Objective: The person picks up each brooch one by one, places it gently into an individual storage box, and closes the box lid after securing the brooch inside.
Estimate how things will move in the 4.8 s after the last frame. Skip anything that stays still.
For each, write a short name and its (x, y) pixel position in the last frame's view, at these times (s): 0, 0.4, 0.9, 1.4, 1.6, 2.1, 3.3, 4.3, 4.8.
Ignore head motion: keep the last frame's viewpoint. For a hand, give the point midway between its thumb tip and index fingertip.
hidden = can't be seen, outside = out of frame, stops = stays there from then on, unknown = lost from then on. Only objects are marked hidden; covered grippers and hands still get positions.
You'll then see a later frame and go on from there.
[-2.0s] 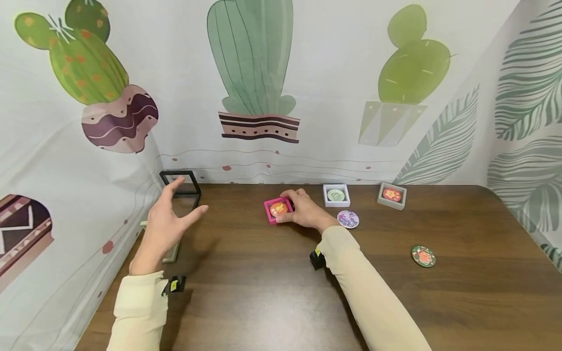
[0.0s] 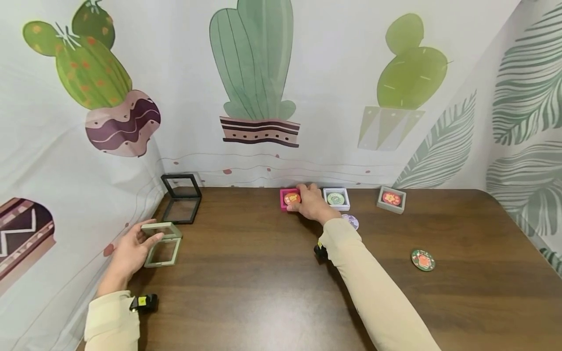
light green hinged box: (163, 246) (163, 246) (163, 247) (169, 244) (173, 244) (182, 242) (219, 236) (245, 234) (253, 233)
left hand: (155, 225) (154, 230) (151, 236) (155, 235) (160, 233) (169, 232) (204, 226) (228, 226) (237, 226)
right hand: (286, 196) (286, 195) (288, 196) (301, 191) (308, 191) (322, 200) (338, 215) (341, 221) (341, 224)

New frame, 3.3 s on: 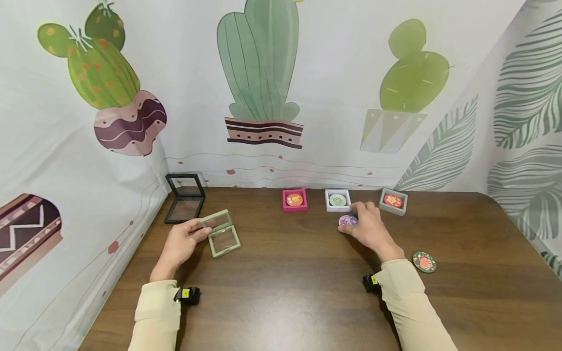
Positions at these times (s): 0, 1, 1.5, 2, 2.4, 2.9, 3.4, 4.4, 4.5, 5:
light green hinged box: (222, 235) (247, 233) (255, 233) stops
left hand: (207, 225) (231, 226) (240, 226) (239, 228) (243, 240) (243, 241) unknown
right hand: (340, 216) (342, 223) (342, 225) (340, 224) (337, 223) (336, 223) (336, 223) (353, 225) (357, 225) (377, 229)

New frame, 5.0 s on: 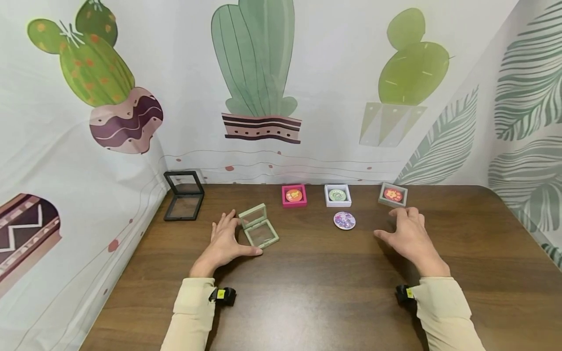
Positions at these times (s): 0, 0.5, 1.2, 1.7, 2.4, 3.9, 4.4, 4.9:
round dark green brooch with orange center: (424, 255) (424, 255) (424, 255) (424, 251) (422, 250) (383, 232) (366, 228) (354, 224)
right hand: (377, 224) (399, 231) (414, 243) (419, 250) (421, 252) (375, 234) (359, 231) (347, 226)

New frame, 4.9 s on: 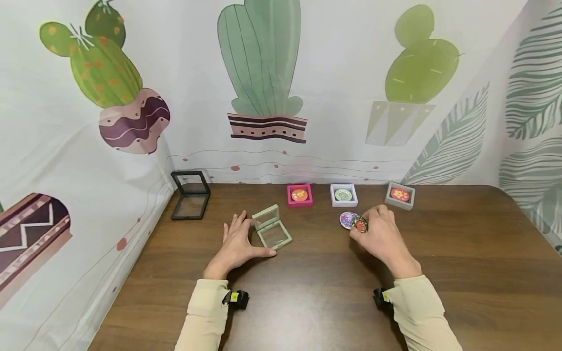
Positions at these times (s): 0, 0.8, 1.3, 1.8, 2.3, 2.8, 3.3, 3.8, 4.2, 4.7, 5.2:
light green hinged box: (271, 229) (278, 229) (282, 229) stops
round dark green brooch with orange center: (360, 224) (336, 224) (321, 224) (306, 226) (293, 228) (286, 232) stops
right hand: (353, 226) (331, 226) (316, 226) (300, 226) (288, 229) (281, 232) (278, 233) (278, 226) (279, 217) (281, 214) (282, 214)

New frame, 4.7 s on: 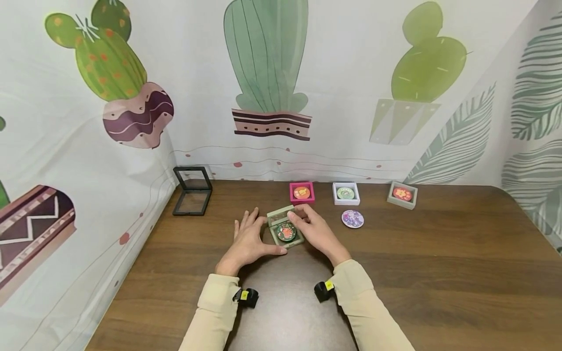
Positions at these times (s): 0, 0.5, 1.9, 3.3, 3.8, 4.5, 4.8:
right hand: (284, 211) (284, 211) (286, 223) (286, 233) (286, 233) (286, 234) (282, 230)

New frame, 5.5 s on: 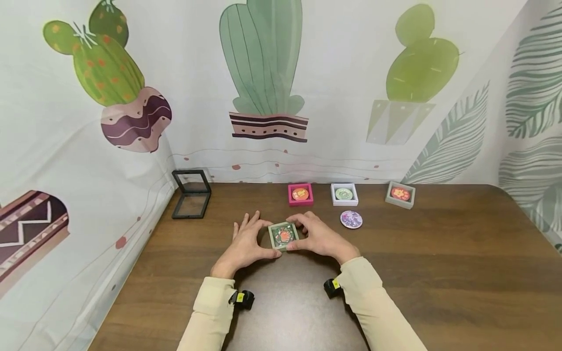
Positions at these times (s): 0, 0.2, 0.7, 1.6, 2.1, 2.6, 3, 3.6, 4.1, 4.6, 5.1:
light green hinged box: (284, 236) (284, 236) (292, 238) (316, 243) (329, 245) (342, 246) (355, 245) (376, 241) (389, 230) (394, 224) (397, 219)
round dark green brooch with orange center: (284, 236) (285, 236) (293, 238) (317, 243) (329, 245) (343, 245) (356, 245) (376, 241) (389, 230) (395, 224) (398, 219)
left hand: (271, 238) (271, 238) (262, 226) (232, 209) (210, 195) (189, 188) (180, 185) stops
right hand: (281, 233) (282, 234) (289, 236) (314, 241) (326, 243) (340, 243) (353, 243) (373, 239) (386, 229) (391, 223) (395, 218)

